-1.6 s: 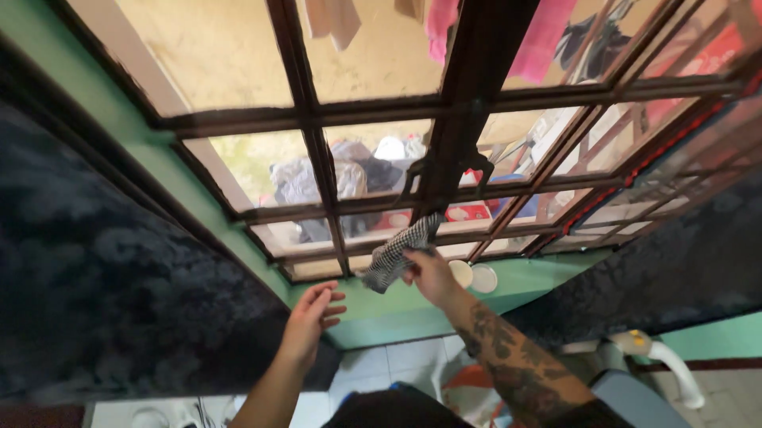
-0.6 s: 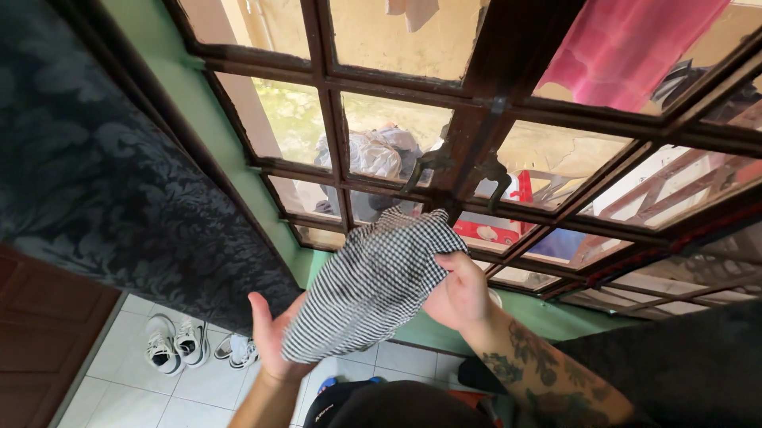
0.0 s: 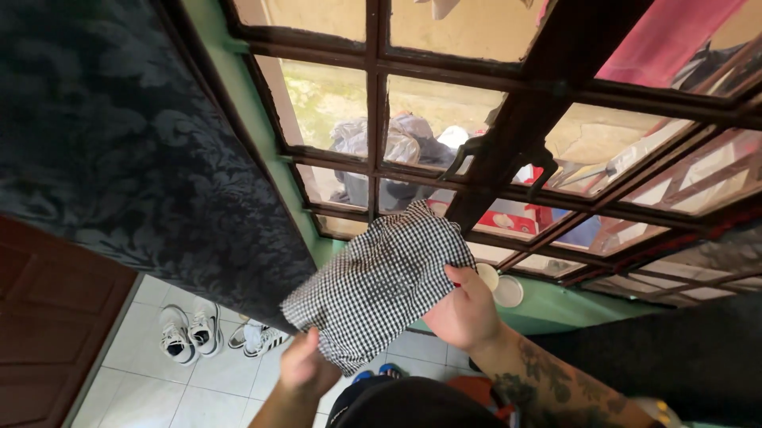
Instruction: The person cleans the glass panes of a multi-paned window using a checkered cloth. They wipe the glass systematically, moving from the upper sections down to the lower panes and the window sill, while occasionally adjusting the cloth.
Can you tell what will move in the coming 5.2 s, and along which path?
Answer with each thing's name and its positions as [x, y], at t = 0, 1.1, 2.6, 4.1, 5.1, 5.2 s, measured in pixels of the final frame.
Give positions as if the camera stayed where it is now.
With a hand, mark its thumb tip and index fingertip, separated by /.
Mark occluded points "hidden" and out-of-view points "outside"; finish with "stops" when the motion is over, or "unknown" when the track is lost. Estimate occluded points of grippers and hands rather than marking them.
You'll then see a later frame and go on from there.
black-and-white checkered cloth: [381, 283] [328, 212] [337, 214] [338, 213] [330, 216] [333, 207]
left hand: [318, 329]/[347, 299] [351, 209]/[346, 224] [359, 208]/[357, 203] [323, 205]/[332, 214] [340, 201]/[332, 215] [346, 208]/[335, 221]
right hand: [446, 268]/[412, 246] [488, 255]/[458, 259] [482, 254]/[457, 256] [487, 255]/[461, 252] [467, 248]/[444, 248] [463, 250]/[443, 247]

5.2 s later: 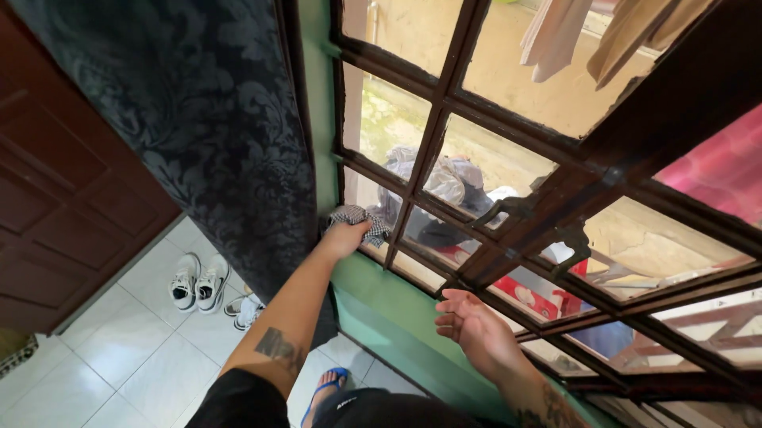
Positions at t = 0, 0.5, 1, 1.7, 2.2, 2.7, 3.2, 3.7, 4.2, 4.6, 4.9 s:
black-and-white checkered cloth: [361, 221] [366, 226] [366, 211] [370, 215] [369, 211] [369, 212] [360, 198] [360, 218] [367, 238] [363, 215] [369, 223]
left hand: [372, 227]/[358, 235] [384, 230]/[365, 238] [382, 213]/[370, 233] [389, 204]/[383, 224] [384, 206]/[386, 206] [359, 199]/[358, 212] [352, 197]/[358, 196] [357, 207]/[354, 208] [376, 226]/[371, 222] [370, 213]/[368, 216] [379, 217]/[369, 226]
right hand: [467, 305]/[448, 295] [481, 309]/[457, 299] [485, 308]/[462, 298] [480, 301]/[457, 293] [482, 304]/[460, 293] [487, 305]/[463, 293] [493, 303]/[467, 291] [486, 301]/[461, 291] [487, 299]/[459, 290] [485, 304]/[461, 291] [498, 297]/[468, 290]

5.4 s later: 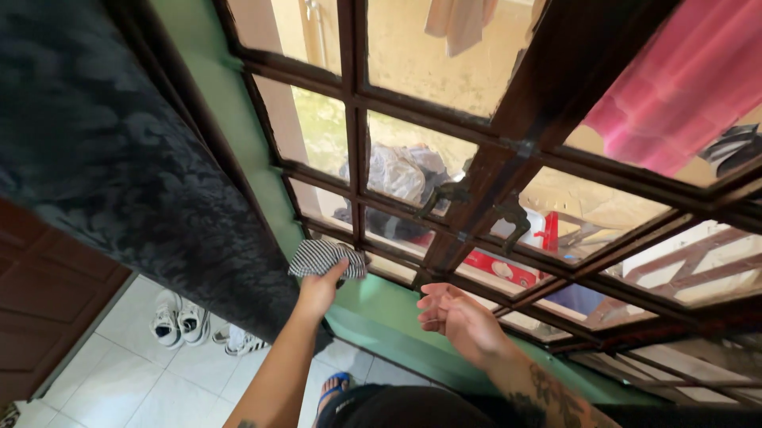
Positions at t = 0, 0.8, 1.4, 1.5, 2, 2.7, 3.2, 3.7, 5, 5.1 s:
black-and-white checkered cloth: [325, 259] [356, 313] [347, 335] [359, 329] [373, 290] [368, 290] [364, 288] [360, 280] [350, 284] [353, 286]
left hand: [343, 265]/[344, 275] [309, 335]/[334, 302] [274, 288]/[290, 289] [276, 287]/[293, 287] [276, 285]/[292, 287] [275, 277]/[287, 281] [274, 277]/[286, 282] [279, 276]/[291, 280] [266, 276]/[279, 280] [266, 275]/[278, 280]
right hand: [447, 299]/[426, 291] [410, 345]/[384, 313] [377, 349]/[367, 326] [383, 333]/[370, 318] [392, 275]/[387, 273] [400, 285]/[396, 281] [396, 282]/[390, 284] [388, 270]/[385, 266] [383, 276]/[377, 278] [390, 278]/[384, 280]

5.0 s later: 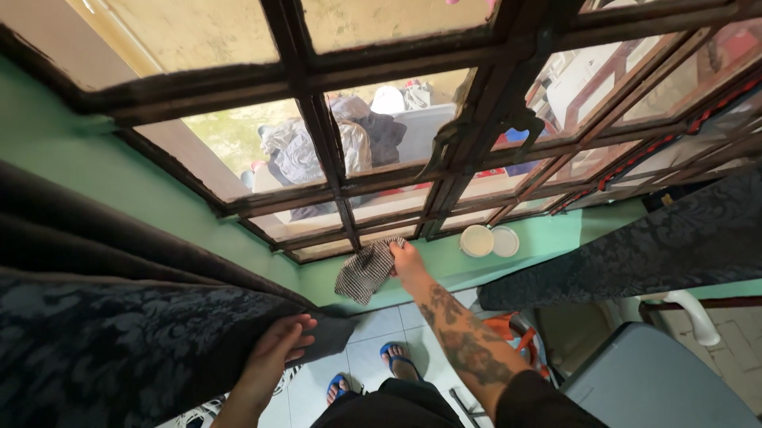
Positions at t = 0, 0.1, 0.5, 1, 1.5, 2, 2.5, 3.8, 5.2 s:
black-and-white checkered cloth: [367, 270] [372, 270] [374, 263] [380, 262] [383, 261] [374, 264] [345, 309] [326, 267] [326, 273]
left hand: [295, 327]/[308, 319] [294, 326]/[306, 320] [309, 317]/[319, 303] [326, 310]/[335, 299] [311, 316]/[305, 292] [300, 330]/[299, 302] [288, 351]/[288, 320] [307, 338]/[313, 303] [294, 326]/[291, 296]
right hand: [392, 243]/[386, 247] [400, 240]/[395, 245] [408, 234]/[399, 237] [410, 235]/[402, 232] [402, 237]/[395, 240] [386, 235]/[380, 239] [358, 288]/[350, 287] [347, 251]/[341, 254] [331, 255]/[329, 261]

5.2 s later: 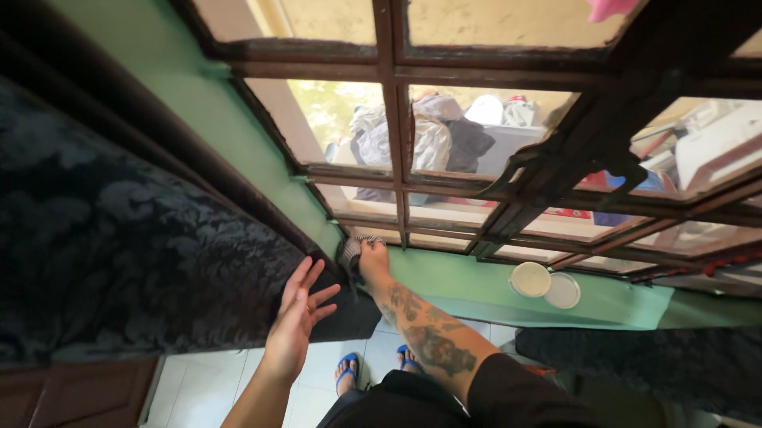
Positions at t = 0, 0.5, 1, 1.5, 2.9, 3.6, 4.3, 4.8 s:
black-and-white checkered cloth: [354, 253] [351, 250] [353, 253] [358, 249] [347, 257] [348, 256] [432, 316] [492, 317]
left hand: [301, 289]/[309, 262] [298, 307]/[303, 276] [303, 308]/[308, 277] [300, 301]/[310, 274] [257, 328]/[288, 305] [200, 376]/[241, 341] [293, 337]/[323, 308] [398, 308]/[450, 311]
right hand: [365, 238]/[361, 244] [363, 232]/[358, 235] [366, 233]/[361, 237] [375, 233]/[371, 235] [359, 241]/[358, 246] [361, 239]/[359, 244] [479, 321]/[463, 287] [572, 315]/[536, 280]

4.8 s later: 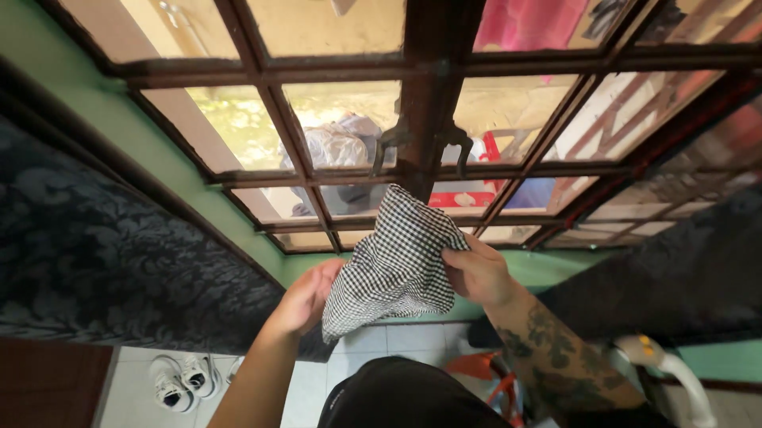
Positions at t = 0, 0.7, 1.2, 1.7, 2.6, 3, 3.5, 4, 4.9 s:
black-and-white checkered cloth: [393, 264] [477, 251] [528, 276] [574, 279] [517, 281] [527, 297] [520, 348] [450, 277] [455, 275]
left hand: [318, 266]/[364, 268] [376, 255]/[426, 265] [433, 266]/[472, 266] [481, 330]/[484, 286] [464, 232]/[460, 226] [436, 227]/[436, 227] [412, 272]/[409, 258] [428, 279]/[420, 265] [427, 286]/[436, 275]
right hand: [449, 252]/[423, 232] [524, 249]/[490, 233] [597, 304]/[570, 270] [626, 329]/[584, 278] [606, 334]/[592, 304] [689, 351]/[657, 322] [576, 345]/[545, 325] [473, 263]/[467, 264] [481, 250]/[466, 250]

